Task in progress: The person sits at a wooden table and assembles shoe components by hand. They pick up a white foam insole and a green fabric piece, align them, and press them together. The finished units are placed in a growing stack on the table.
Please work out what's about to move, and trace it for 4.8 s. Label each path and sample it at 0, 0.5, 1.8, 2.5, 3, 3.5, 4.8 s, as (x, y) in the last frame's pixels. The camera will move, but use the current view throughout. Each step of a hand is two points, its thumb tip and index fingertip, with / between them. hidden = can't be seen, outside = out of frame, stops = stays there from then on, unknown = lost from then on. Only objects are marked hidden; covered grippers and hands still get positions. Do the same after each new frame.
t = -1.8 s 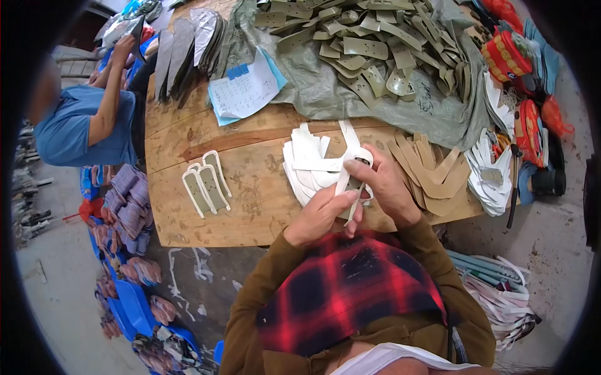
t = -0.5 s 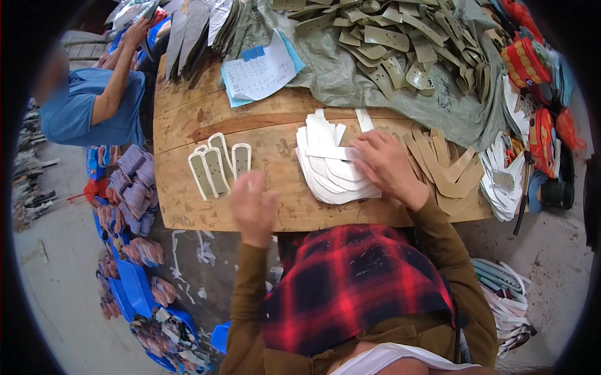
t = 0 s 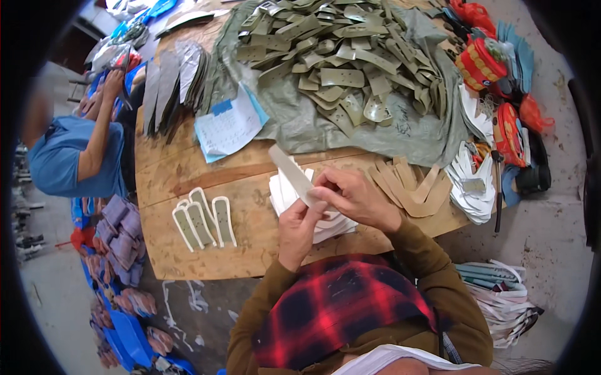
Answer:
white U-shaped foam strip: (305, 189) (309, 192) (327, 204) (324, 210) (327, 203) (336, 197) (322, 225)
olive green perforated piece: hidden hidden (370, 164) (346, 193) (354, 211) (341, 215) (335, 216)
left hand: (321, 205)/(321, 192) (297, 190)/(309, 179) (307, 195)/(328, 186) (312, 197)/(333, 187) (320, 193)/(331, 186) (322, 213)/(325, 202) (327, 206)/(324, 208)
right hand: (318, 192)/(323, 190) (385, 85)/(392, 86) (365, 179)/(364, 160) (342, 207)/(342, 183) (347, 221)/(354, 204) (350, 221)/(349, 209) (334, 235)/(324, 213)

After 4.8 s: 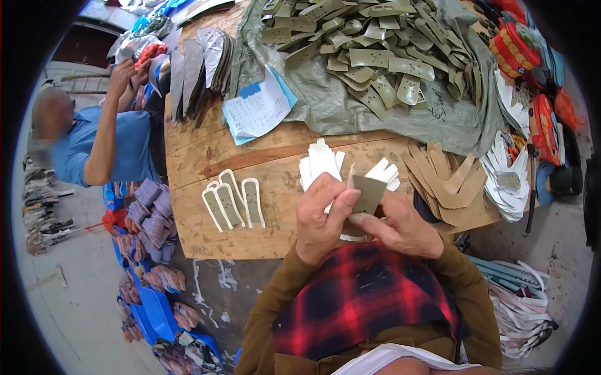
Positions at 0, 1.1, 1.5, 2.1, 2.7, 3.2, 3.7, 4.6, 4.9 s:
white U-shaped foam strip: (349, 211) (357, 197) (354, 190) (359, 199) (354, 182) (363, 216) (353, 191) (373, 233) (372, 227)
olive green perforated piece: (362, 202) (363, 192) (348, 212) (367, 193) (356, 180) (363, 216) (352, 191) (375, 233) (375, 227)
left hand: (354, 192)/(351, 194) (365, 202)/(364, 182) (345, 206)/(340, 201) (353, 199)/(346, 193) (348, 189)/(344, 182) (372, 213)/(376, 205) (332, 161)/(346, 162) (364, 235)/(362, 234) (361, 228)/(362, 227)
right hand: (361, 223)/(352, 199) (366, 208)/(357, 182) (362, 186)/(350, 183) (367, 184)/(355, 182) (420, 158)/(403, 144) (372, 175)/(374, 188) (353, 194)/(362, 201) (374, 218)/(374, 215) (372, 208)/(376, 207)

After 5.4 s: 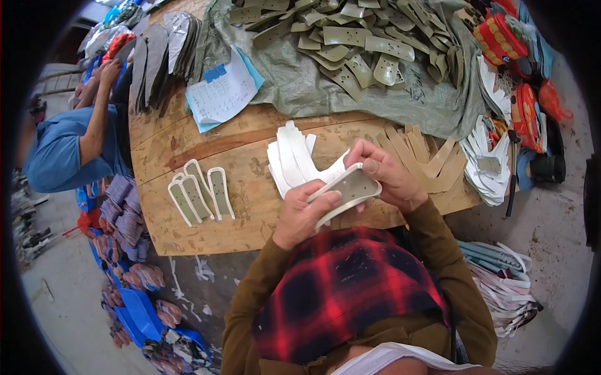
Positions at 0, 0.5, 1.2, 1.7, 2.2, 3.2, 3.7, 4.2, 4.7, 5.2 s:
white U-shaped foam strip: (347, 192) (348, 174) (340, 175) (338, 179) (327, 210) (225, 192) stops
olive green perforated piece: (347, 192) (349, 174) (340, 175) (344, 182) (327, 210) (225, 192) stops
white U-shaped foam strip: (317, 174) (317, 174) (317, 174) (317, 174) (317, 174) (316, 171) (305, 157) (309, 170) (315, 173) (316, 172)
olive green perforated piece: (390, 48) (390, 48) (390, 48) (390, 48) (390, 48) (390, 48) (390, 48) (432, 60) (353, 152) (354, 152)
left hand: (336, 194)/(341, 199) (345, 182)/(348, 183) (329, 182)/(335, 169) (335, 183)/(357, 191) (322, 186)/(347, 198) (320, 207)/(315, 193) (293, 157)/(308, 148) (292, 159)/(314, 147) (305, 160)/(329, 146) (308, 159)/(331, 144)
right hand: (356, 163)/(356, 169) (366, 133)/(351, 144) (335, 163)/(317, 155) (344, 152)/(333, 149) (331, 180)/(310, 169) (337, 173)/(338, 162) (407, 62)/(409, 51) (426, 63)/(429, 59) (342, 169)/(340, 143) (344, 166)/(345, 144)

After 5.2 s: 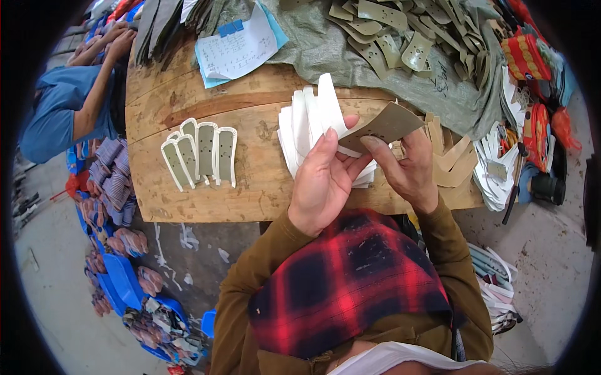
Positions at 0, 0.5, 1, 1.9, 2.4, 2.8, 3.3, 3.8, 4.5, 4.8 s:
white U-shaped foam strip: (342, 142) (365, 131) (397, 130) (376, 158) (368, 168) (370, 157) (369, 151) (371, 133) (358, 146) (364, 145)
olive green perforated piece: (380, 129) (370, 165) (361, 161) (363, 160) (360, 169) (367, 158) (365, 151) (345, 164) (361, 142) (361, 141)
left hand: (329, 129)/(355, 117) (334, 129)/(329, 126) (347, 155)/(353, 140) (351, 144)/(362, 145) (350, 136)/(358, 150) (352, 129)/(354, 141) (358, 163)/(354, 158) (340, 163)/(344, 147) (333, 149)/(339, 139) (337, 148)/(340, 136)
right hand: (367, 142)/(373, 119) (374, 170)/(377, 156) (368, 166)/(371, 153) (358, 176)/(353, 142) (357, 183)/(347, 144) (363, 172)/(355, 146) (363, 169)/(362, 142) (365, 137)/(351, 134) (369, 142)/(363, 139) (382, 143)/(372, 135)

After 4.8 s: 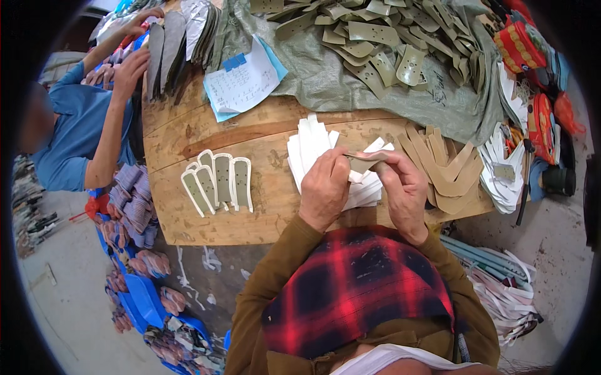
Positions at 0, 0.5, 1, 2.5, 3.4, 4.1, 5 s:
white U-shaped foam strip: (358, 172) (360, 180) (359, 189) (365, 209) (372, 194) (363, 175) (364, 168)
olive green perforated piece: (363, 163) (360, 178) (359, 189) (365, 209) (372, 194) (363, 175) (370, 171)
left hand: (343, 171)/(345, 160) (360, 183)/(360, 169) (350, 154)/(355, 172) (335, 177)/(339, 185) (364, 194)/(364, 202) (355, 174)/(358, 163) (362, 179)/(378, 185)
right hand: (382, 163)/(372, 157) (372, 163)/(368, 174) (370, 152)/(367, 168) (370, 194)/(368, 184) (371, 168)/(373, 174) (376, 156)/(348, 141) (379, 139)/(366, 141)

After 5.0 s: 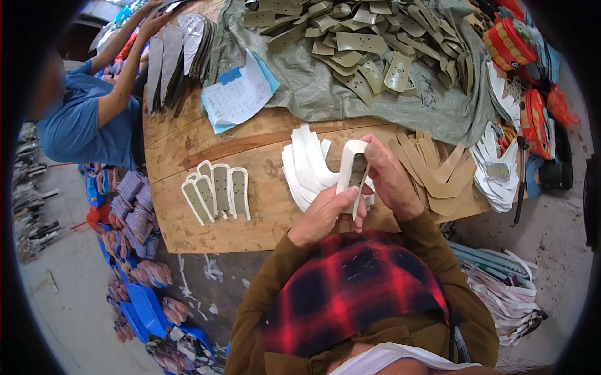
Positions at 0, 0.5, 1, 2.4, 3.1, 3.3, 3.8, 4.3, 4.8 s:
white U-shaped foam strip: (350, 173) (347, 177) (348, 183) (208, 181) stops
olive green perforated piece: (356, 176) (353, 180) (350, 185) (208, 181) stops
white U-shaped foam strip: (323, 174) (323, 174) (323, 174) (321, 170) (326, 173) (325, 171) (321, 171) (321, 169) (342, 164)
olive green perforated piece: (398, 72) (398, 72) (398, 72) (398, 72) (398, 107) (364, 153) (361, 157) (360, 160) (350, 190)
left hand: (352, 185)/(368, 190) (349, 189)/(364, 196) (354, 207)/(361, 208) (314, 167)/(330, 161) (314, 163)/(334, 150) (321, 163)/(342, 149) (320, 163)/(342, 149) (319, 166)/(344, 151) (324, 174)/(324, 167)
right hand: (366, 146)/(354, 148) (356, 158)/(346, 144) (345, 167)/(343, 152) (370, 122)/(380, 99) (391, 122)/(394, 104) (359, 172)/(360, 139) (355, 173)/(357, 142) (352, 178)/(353, 149) (363, 197)/(363, 186)

